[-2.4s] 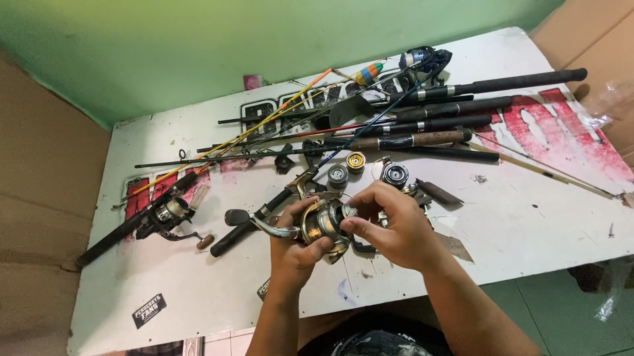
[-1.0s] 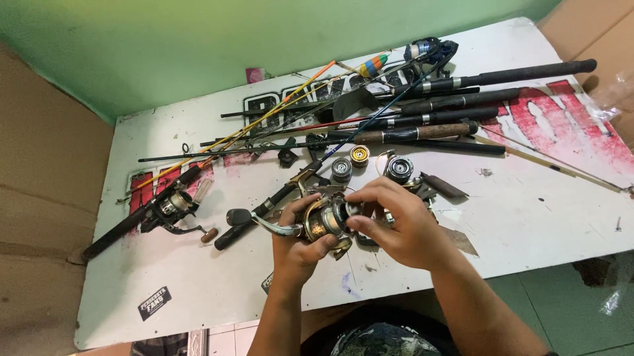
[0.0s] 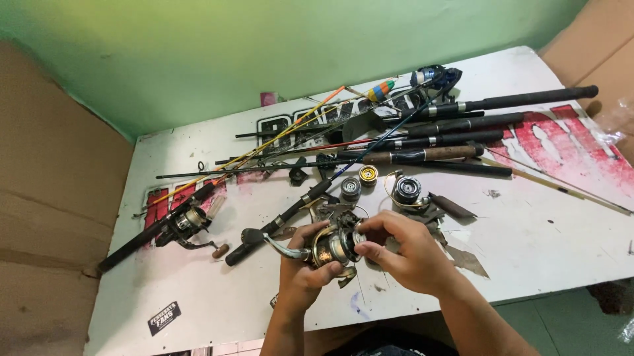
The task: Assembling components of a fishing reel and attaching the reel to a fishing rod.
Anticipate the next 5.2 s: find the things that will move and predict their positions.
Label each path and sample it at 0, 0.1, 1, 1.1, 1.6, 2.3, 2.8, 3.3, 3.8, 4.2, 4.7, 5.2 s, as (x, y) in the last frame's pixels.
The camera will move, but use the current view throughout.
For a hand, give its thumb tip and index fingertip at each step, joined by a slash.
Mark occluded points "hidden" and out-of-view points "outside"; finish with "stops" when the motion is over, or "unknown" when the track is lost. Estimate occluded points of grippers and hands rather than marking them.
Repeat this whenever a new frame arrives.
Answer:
right hand: (358, 250)/(361, 234) (358, 259)/(354, 218) (361, 254)/(352, 233) (356, 249)/(357, 232) (356, 251)/(359, 234) (355, 248)/(358, 232) (357, 249)/(359, 233) (358, 257)/(352, 222) (359, 259)/(351, 225) (357, 252)/(354, 228) (361, 253)/(353, 220) (360, 255)/(353, 222)

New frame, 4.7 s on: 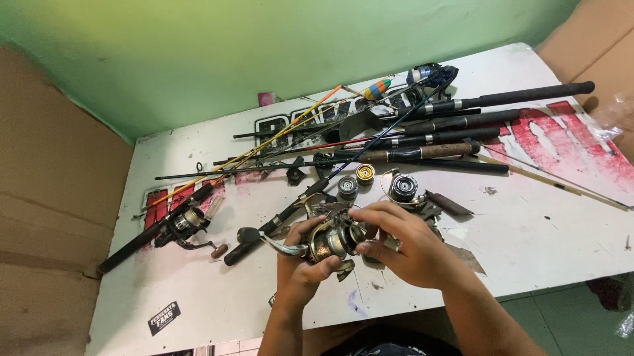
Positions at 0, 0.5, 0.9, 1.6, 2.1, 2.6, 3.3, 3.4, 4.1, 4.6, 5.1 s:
right hand: (358, 248)/(350, 216) (356, 250)/(350, 218) (357, 247)/(353, 221) (352, 246)/(354, 231) (352, 245)/(356, 232) (350, 251)/(354, 237) (349, 252)/(350, 229) (349, 250)/(358, 238) (355, 257)/(348, 231) (353, 254)/(349, 231) (351, 251)/(352, 234)

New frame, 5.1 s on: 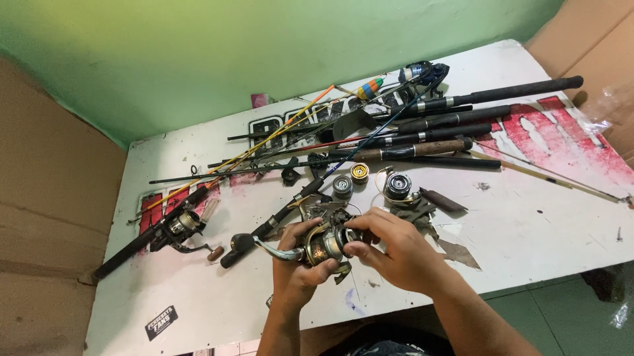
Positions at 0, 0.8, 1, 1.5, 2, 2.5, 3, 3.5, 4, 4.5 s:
right hand: (346, 249)/(348, 233) (352, 251)/(343, 227) (347, 244)/(355, 237) (348, 249)/(354, 232) (354, 255)/(348, 217) (356, 252)/(347, 228) (358, 258)/(350, 231) (353, 256)/(348, 231) stops

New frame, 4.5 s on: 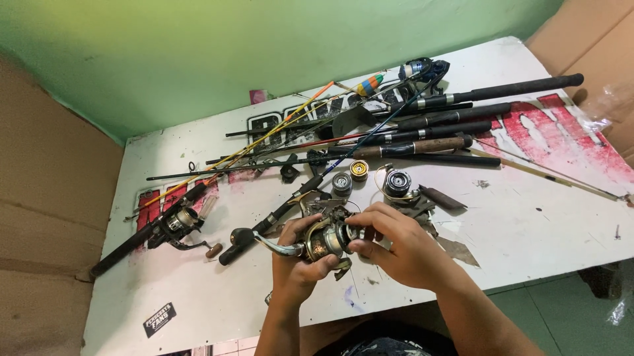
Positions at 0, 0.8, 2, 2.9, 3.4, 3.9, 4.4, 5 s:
left hand: (338, 259)/(320, 218) (340, 258)/(321, 215) (342, 258)/(317, 214) (338, 260)/(319, 219) (346, 255)/(319, 216) (337, 255)/(319, 215) (346, 255)/(317, 216) (291, 229)/(322, 219)
right hand: (351, 248)/(349, 226) (350, 234)/(356, 228) (351, 235)/(341, 215) (355, 243)/(346, 223) (353, 231)/(353, 219) (350, 240)/(344, 215) (351, 235)/(346, 218) (350, 238)/(342, 187)

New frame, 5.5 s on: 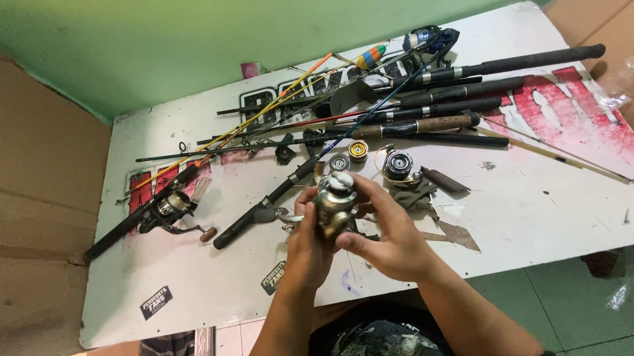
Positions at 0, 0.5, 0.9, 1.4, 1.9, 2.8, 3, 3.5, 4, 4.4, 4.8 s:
silver and gold spinning reel: (333, 206) (336, 205) (337, 196) (322, 183) (336, 189) (335, 197) (332, 198) (331, 203) (331, 209) (331, 207) (321, 196)
left hand: (310, 195)/(320, 180) (335, 231)/(295, 183) (333, 225)/(329, 188) (323, 211)/(323, 191) (335, 220)/(335, 192) (341, 230)/(336, 202) (336, 225)/(325, 200) (340, 232)/(328, 202) (341, 238)/(333, 204) (339, 231)/(331, 202) (332, 221)/(321, 198)
right hand: (329, 241)/(335, 173) (367, 203)/(359, 179) (369, 202)/(367, 176) (388, 225)/(374, 194) (360, 206)/(356, 169) (356, 217)/(354, 170) (354, 219)/(353, 177) (360, 213)/(358, 166) (353, 230)/(348, 177) (356, 225)/(354, 185) (358, 240)/(356, 239)

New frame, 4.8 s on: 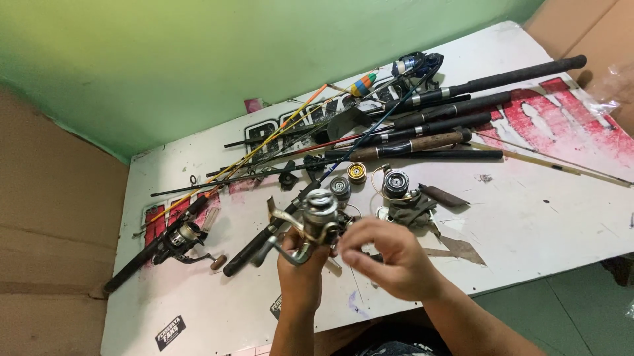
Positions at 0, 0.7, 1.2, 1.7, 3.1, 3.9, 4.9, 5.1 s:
silver and gold spinning reel: (317, 220) (313, 224) (338, 231) (324, 218) (328, 222) (301, 238) (382, 225) (395, 210)
left hand: (329, 243)/(317, 222) (331, 245)/(317, 221) (342, 255)/(330, 226) (331, 245)/(316, 221) (323, 246)/(323, 226) (291, 252)/(297, 241) (342, 272)/(342, 239) (293, 221)/(284, 207)
right hand: (347, 260)/(345, 260) (346, 256)/(336, 227) (335, 264)/(350, 188) (345, 243)/(343, 197) (350, 241)/(344, 201) (407, 225)/(406, 205) (383, 221)/(385, 206) (404, 212)/(396, 203)

